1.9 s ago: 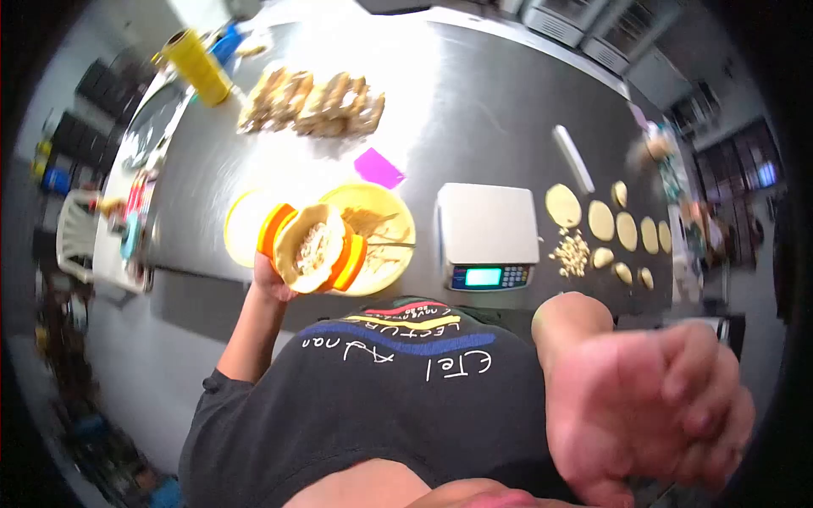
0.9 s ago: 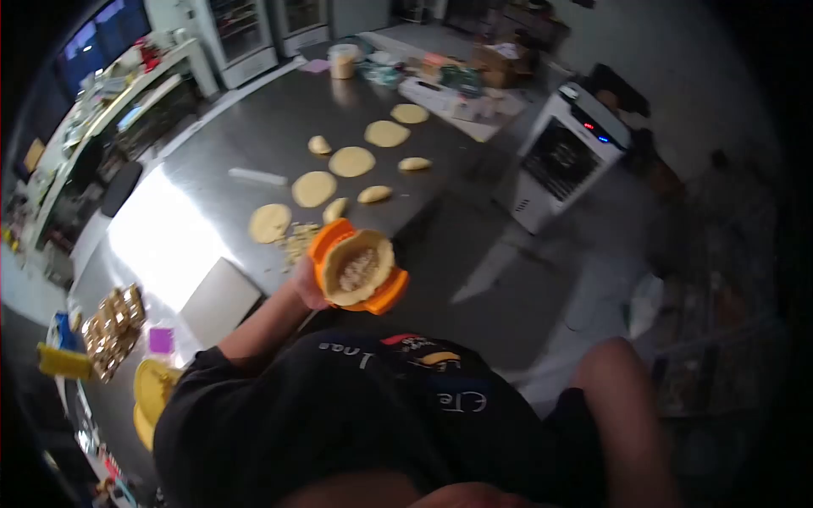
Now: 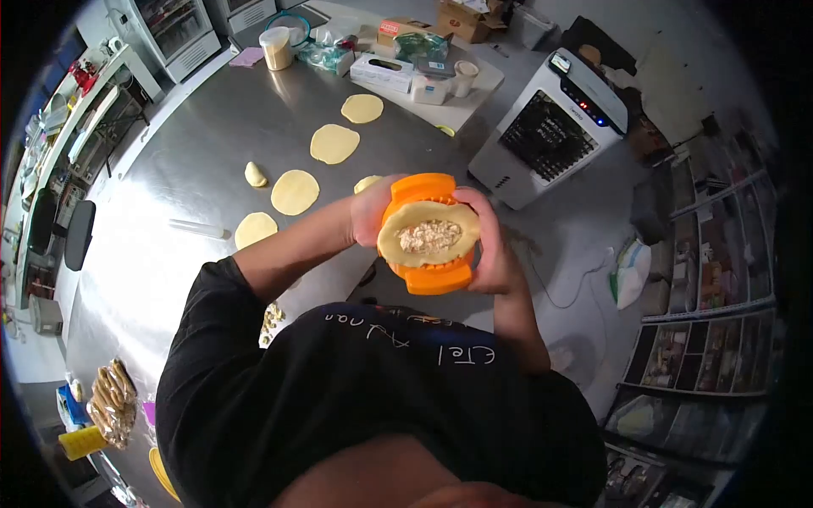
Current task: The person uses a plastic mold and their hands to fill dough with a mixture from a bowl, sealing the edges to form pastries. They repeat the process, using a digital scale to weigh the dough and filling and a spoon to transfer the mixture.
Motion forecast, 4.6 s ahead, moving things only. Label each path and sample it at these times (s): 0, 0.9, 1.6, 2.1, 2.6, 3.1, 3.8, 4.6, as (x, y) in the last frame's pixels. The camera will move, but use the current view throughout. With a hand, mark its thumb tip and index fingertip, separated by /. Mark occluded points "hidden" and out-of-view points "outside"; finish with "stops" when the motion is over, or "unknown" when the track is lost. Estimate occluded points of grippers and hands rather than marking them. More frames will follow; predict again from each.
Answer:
orange plastic pastry mold: (429, 235) (512, 131) (511, 113) (472, 121) (343, 168) (224, 243) (206, 261) (214, 256)
filled dough pastry: (429, 235) (512, 129) (511, 111) (472, 117) (344, 168) (224, 244) (204, 261) (213, 257)
left hand: (423, 175)/(452, 198) (524, 116)/(515, 94) (532, 169)/(522, 117) (504, 168)/(486, 127) (396, 209)/(370, 164) (236, 313)/(189, 269) (222, 314)/(205, 284) (228, 278)/(189, 254)
right hand: (435, 276)/(457, 194) (510, 162)/(525, 104) (517, 145)/(517, 89) (479, 155)/(476, 93) (367, 214)/(340, 136) (255, 290)/(226, 195) (236, 300)/(212, 215) (217, 265)/(207, 227)

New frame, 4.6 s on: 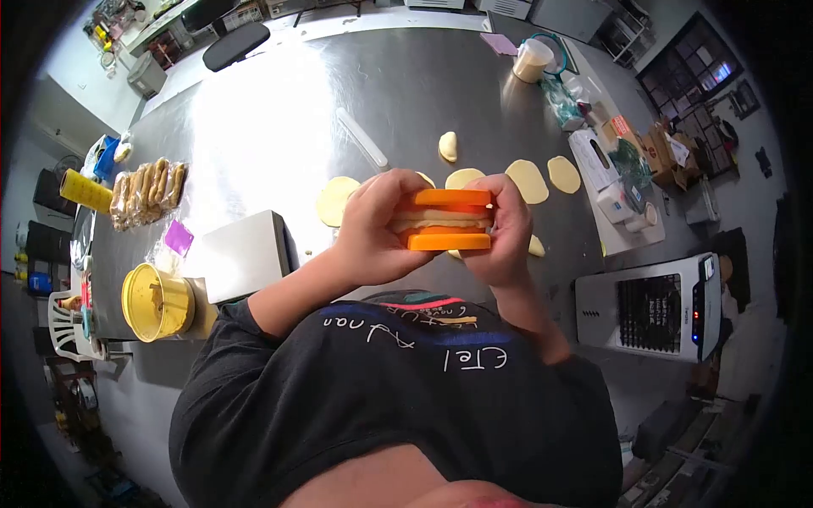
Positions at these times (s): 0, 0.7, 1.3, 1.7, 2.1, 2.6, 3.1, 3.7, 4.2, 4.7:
orange plastic pastry mold: (448, 220) (433, 212) (369, 230) (309, 234) (313, 234) (323, 228) (318, 231) (314, 230) (321, 245) (319, 240)
filled dough pastry: (446, 220) (430, 212) (369, 227) (310, 233) (313, 234) (323, 228) (318, 232) (314, 231) (321, 247) (320, 242)
left hand: (437, 247)/(426, 193) (423, 239)/(411, 193) (364, 248)/(353, 208) (311, 257)/(292, 224) (318, 250)/(301, 220) (324, 248)/(308, 216) (319, 251)/(301, 219) (316, 249)/(297, 220) (326, 263)/(311, 233) (319, 258)/(306, 229)
right hand: (440, 229)/(468, 191) (447, 220)/(460, 204) (417, 218)/(407, 230) (380, 215)/(380, 220) (344, 216)/(340, 213) (360, 209)/(352, 201) (379, 184)/(372, 182) (374, 186)/(365, 185) (338, 234)/(329, 230) (361, 215)/(359, 218)

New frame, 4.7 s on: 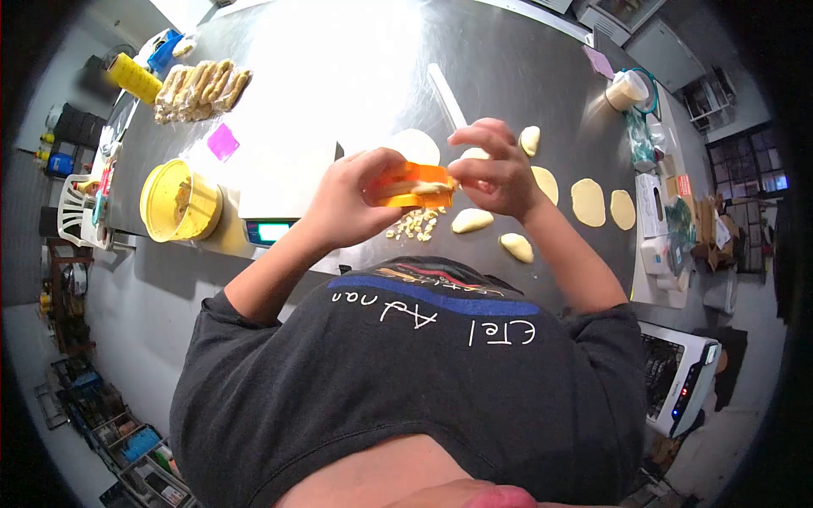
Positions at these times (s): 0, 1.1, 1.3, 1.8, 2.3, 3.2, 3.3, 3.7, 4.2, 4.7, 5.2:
orange plastic pastry mold: (410, 187) (399, 164) (409, 170) (418, 165) (416, 185) (419, 186) (416, 185) (395, 173) (408, 177) (410, 172) (433, 194)
filled dough pastry: (410, 188) (400, 165) (409, 173) (418, 167) (408, 186) (400, 179) (399, 178) (395, 176) (401, 180) (411, 174) (438, 183)
left hand: (404, 205)/(399, 170) (397, 182)/(391, 147) (408, 189)/(401, 154) (416, 185)/(409, 148) (422, 204)/(424, 117) (432, 210)/(443, 125) (433, 208)/(438, 127) (401, 193)/(393, 108) (417, 199)/(411, 114) (413, 193)/(403, 108) (406, 213)/(433, 227)
right hand: (459, 176)/(459, 178) (479, 164)/(482, 165) (454, 172)/(457, 160) (488, 146)/(491, 138) (435, 187)/(427, 183) (434, 195)/(430, 189) (422, 199)/(419, 195) (459, 179)/(465, 179) (421, 189)/(416, 184) (473, 157)/(466, 148) (437, 197)/(411, 142)

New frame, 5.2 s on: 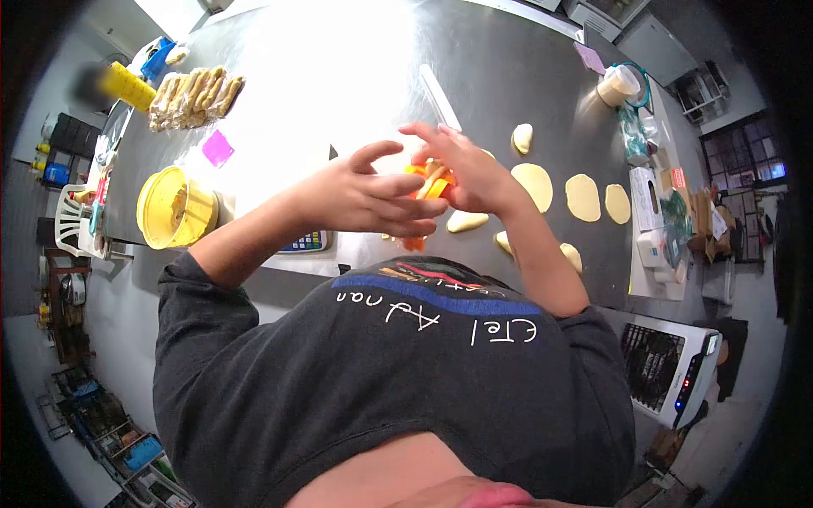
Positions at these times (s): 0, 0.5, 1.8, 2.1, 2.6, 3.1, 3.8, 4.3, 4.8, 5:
orange plastic pastry mold: (426, 193) (447, 182) (404, 207) (360, 184) (335, 183) (362, 182) (380, 187) (373, 190) (365, 186) (362, 179)
filled dough pastry: (431, 182) (450, 183) (408, 206) (363, 183) (335, 184) (363, 185) (381, 188) (374, 191) (368, 189) hidden
left hand: (400, 212)/(427, 225) (436, 203)/(426, 166) (403, 231)/(388, 202) (355, 201)/(344, 174) (333, 199)/(331, 171) (359, 199)/(352, 169) (375, 207)/(362, 177) (368, 207)/(362, 176) (359, 203)/(356, 173) (354, 192)/(355, 167)
right hand: (430, 196)/(403, 142) (446, 187)/(476, 163) (495, 180)/(492, 186) (403, 177)/(392, 166) (370, 185)/(368, 179) (409, 184)/(401, 169) (448, 184)/(443, 164) (426, 169)/(408, 165) (420, 182)/(417, 176) (411, 183)/(404, 175)

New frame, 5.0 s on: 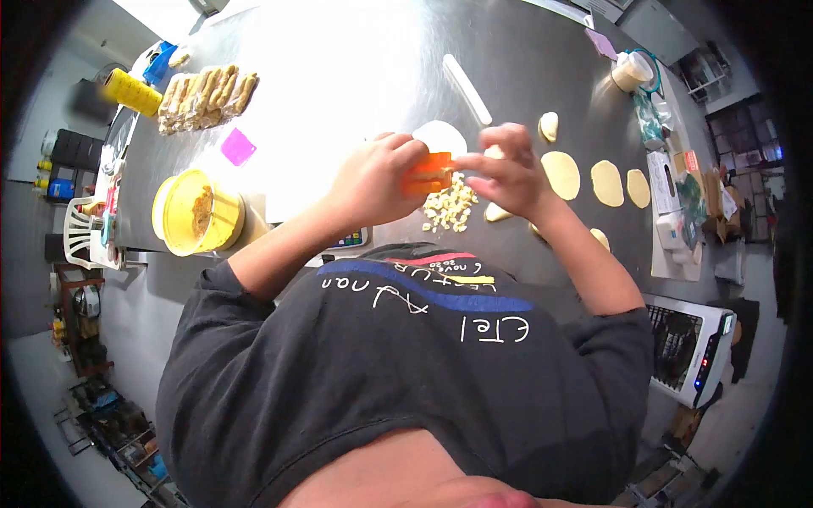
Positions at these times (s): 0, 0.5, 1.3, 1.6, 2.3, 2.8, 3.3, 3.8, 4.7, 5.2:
orange plastic pastry mold: (426, 173) (422, 167) (425, 165) (430, 166) (352, 162) (296, 206) (309, 186) (305, 175) (312, 177) (312, 177)
filled dough pastry: hidden hidden hidden hidden (366, 161) (299, 217) (317, 194) (336, 199) (466, 211) (524, 227)
left hand: (417, 187)/(419, 161) (416, 181)/(416, 156) (427, 184)/(420, 155) (432, 186)/(420, 159) (292, 141)/(324, 137) (272, 182)/(292, 187) (276, 169)/(295, 169) (284, 169)/(276, 153) (459, 193)/(459, 191) (515, 195)/(522, 187)
right hand: (471, 176)/(467, 169) (446, 175)/(445, 170) (457, 171)/(453, 136) (445, 184)/(439, 171) (414, 167)/(403, 143) (307, 222)/(284, 214) (322, 203)/(312, 188) (328, 201)/(339, 179) (461, 215)/(470, 187) (518, 235)/(532, 187)

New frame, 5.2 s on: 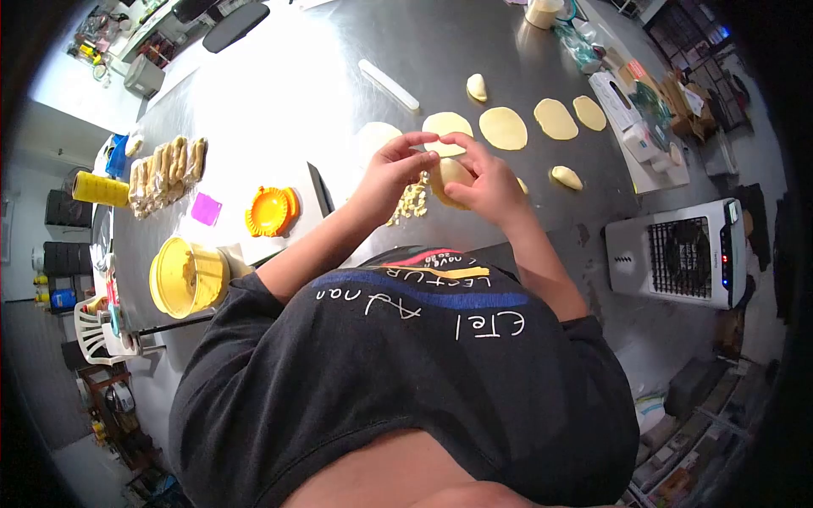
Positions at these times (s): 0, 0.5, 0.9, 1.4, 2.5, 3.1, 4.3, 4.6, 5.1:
filled dough pastry: (452, 182) (470, 184) (469, 182) (478, 176) (484, 165) (484, 166) (501, 164) stops
left hand: (429, 154)/(437, 146) (448, 169)/(447, 169) (445, 152)/(456, 161) (462, 165)/(458, 165) (460, 162)/(458, 162) (457, 168)/(461, 156) (481, 169)/(486, 153) (475, 160)/(473, 156) (472, 146)/(484, 142)
right hand: (449, 191)/(446, 142) (469, 192)/(470, 136) (468, 188)/(471, 133) (473, 178)/(481, 126) (476, 171)/(493, 125) (479, 169)/(504, 118) (497, 165)/(530, 109) (496, 166)/(527, 111) (501, 154)/(535, 100)

